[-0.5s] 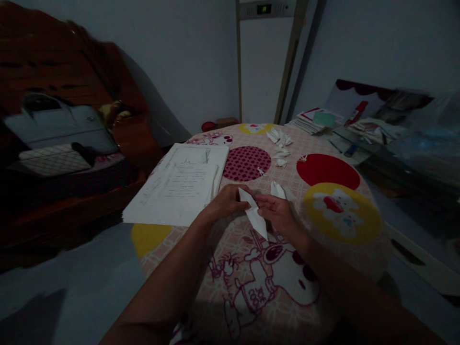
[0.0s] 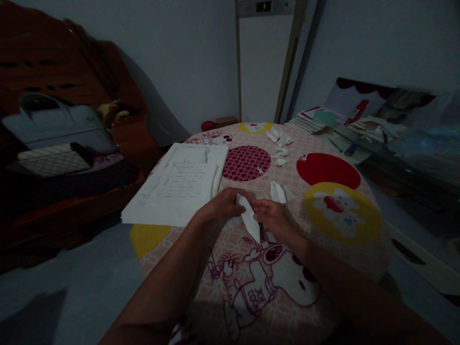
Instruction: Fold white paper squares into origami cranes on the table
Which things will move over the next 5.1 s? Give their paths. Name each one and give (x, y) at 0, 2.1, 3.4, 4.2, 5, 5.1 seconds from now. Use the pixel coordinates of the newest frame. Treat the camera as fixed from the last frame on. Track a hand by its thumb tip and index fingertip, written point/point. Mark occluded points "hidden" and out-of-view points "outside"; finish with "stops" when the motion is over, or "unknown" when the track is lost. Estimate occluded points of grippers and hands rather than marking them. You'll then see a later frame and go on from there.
long diamond-shaped folded white paper: (249, 217) (253, 202) (260, 201) (271, 196) (266, 195) (264, 196)
left hand: (243, 211)/(249, 207) (256, 197)/(250, 200) (258, 195)/(258, 196) (260, 197)/(269, 201) (264, 200)/(263, 197) (262, 199)/(261, 195)
right hand: (253, 216)/(250, 204) (274, 199)/(282, 205) (288, 193)/(291, 201) (275, 194)/(275, 202) (274, 197)/(266, 197) (272, 198)/(266, 196)

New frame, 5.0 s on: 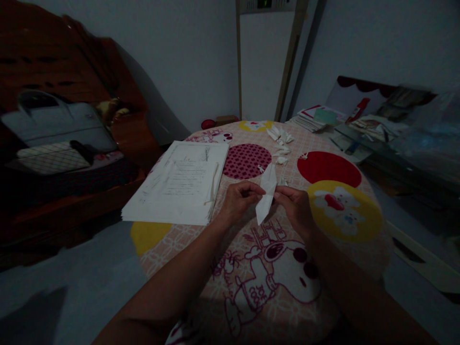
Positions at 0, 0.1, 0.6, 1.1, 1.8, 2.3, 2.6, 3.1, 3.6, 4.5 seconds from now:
left hand: (264, 198)/(264, 194) (263, 197)/(262, 193) (262, 195)/(258, 192) (265, 197)/(263, 191) (264, 201)/(262, 190) (270, 200)/(266, 195) (278, 205)/(266, 197) (274, 197)/(266, 198) (269, 194)/(266, 197) (269, 195)/(262, 197)
right hand: (275, 194)/(267, 195) (273, 195)/(267, 193) (273, 194)/(268, 192) (274, 193)/(272, 193) (274, 196)/(269, 194) (275, 199)/(277, 197) (274, 200)/(273, 196) stops

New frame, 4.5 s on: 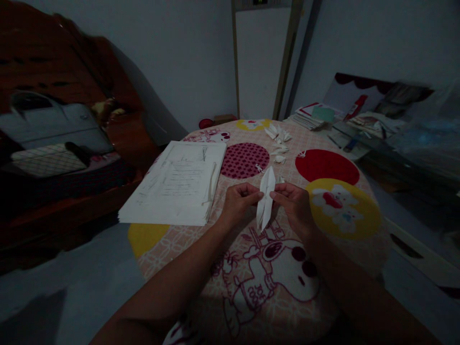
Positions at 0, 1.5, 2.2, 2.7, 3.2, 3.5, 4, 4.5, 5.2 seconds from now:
long diamond-shaped folded white paper: (266, 198) (262, 203) (270, 199) (271, 198) (274, 195) (280, 189) (282, 188) (283, 188) (265, 199)
left hand: (266, 194)/(259, 197) (267, 197)/(259, 194) (271, 205)/(268, 192) (271, 207)/(269, 191) (271, 211)/(270, 193) (271, 207)/(267, 190) (272, 209)/(272, 196) (273, 213)/(275, 196) (267, 194)/(257, 202)
right hand: (271, 192)/(270, 192) (264, 199)/(265, 186) (270, 193)/(274, 202) (271, 192)/(274, 201) (274, 190)/(275, 198) (282, 185)/(282, 195) (283, 185)/(284, 194) (284, 185)/(286, 194) (265, 195)/(268, 204)

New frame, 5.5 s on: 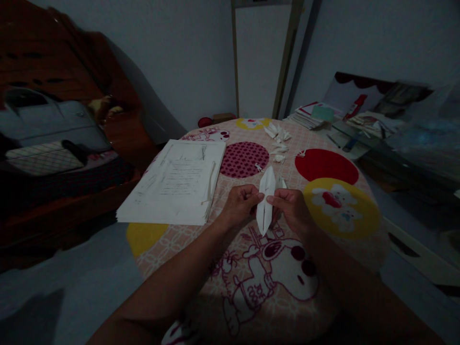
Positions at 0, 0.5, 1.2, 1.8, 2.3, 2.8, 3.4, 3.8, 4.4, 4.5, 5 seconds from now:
long diamond-shaped folded white paper: (266, 200) (262, 214) (263, 203) (256, 201) (258, 207) (255, 211) (253, 216) stops
left hand: (268, 194)/(258, 204) (265, 191)/(253, 199) (266, 198)/(258, 202) (258, 195)/(256, 197) (261, 200)/(257, 201) (261, 205)/(255, 204) (247, 216)/(253, 218) (246, 227)/(254, 217) (245, 222)/(256, 218) (245, 223)/(256, 218) (246, 217)/(255, 213)
right hand: (266, 197)/(272, 207) (261, 210)/(269, 219) (267, 196)/(268, 200) (264, 203)/(259, 199) (264, 203)/(255, 201) (262, 208)/(257, 211) (263, 219)/(262, 222) stops

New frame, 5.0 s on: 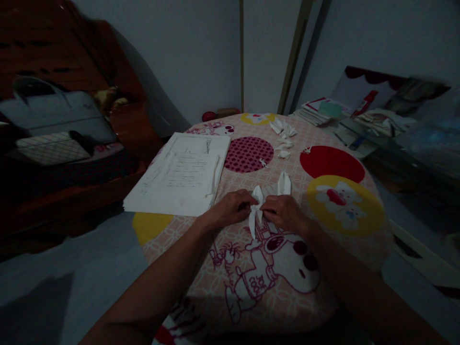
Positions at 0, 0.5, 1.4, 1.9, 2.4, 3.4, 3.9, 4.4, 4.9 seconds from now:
left hand: (249, 212)/(258, 207) (252, 206)/(253, 192) (254, 207)/(252, 203) (253, 207)/(253, 206) (251, 207)/(253, 208) (253, 203)/(253, 200) stops
right hand: (264, 211)/(263, 215) (259, 212)/(261, 208) (262, 209)/(261, 202) (260, 212)/(264, 215) (260, 212)/(265, 217) (262, 205)/(263, 207) (261, 204)/(261, 198) (261, 206)/(259, 202) (261, 210)/(260, 202)

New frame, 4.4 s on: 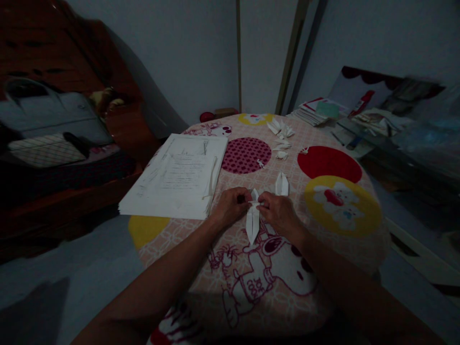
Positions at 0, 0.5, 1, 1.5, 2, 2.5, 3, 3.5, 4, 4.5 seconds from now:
long diamond-shaped folded white paper: (253, 216) (253, 216) (253, 215) (249, 214) (251, 210) (253, 208) (250, 202) (249, 200) stops
left hand: (250, 205)/(249, 204) (249, 209)/(250, 203) (248, 211)/(252, 198) (252, 203)/(247, 202) (254, 198)/(250, 195) (255, 203)/(255, 191) (248, 197)/(248, 186) (247, 196)/(247, 186) (253, 198)/(251, 188) (253, 198)/(249, 187)
right hand: (259, 207)/(257, 203) (259, 211)/(258, 203) (261, 206)/(259, 208) (256, 210)/(253, 209) (253, 205)/(255, 196) (257, 201)/(255, 199) (258, 211)/(247, 193) (258, 212)/(248, 195) (260, 205)/(248, 198) (259, 201)/(252, 197)

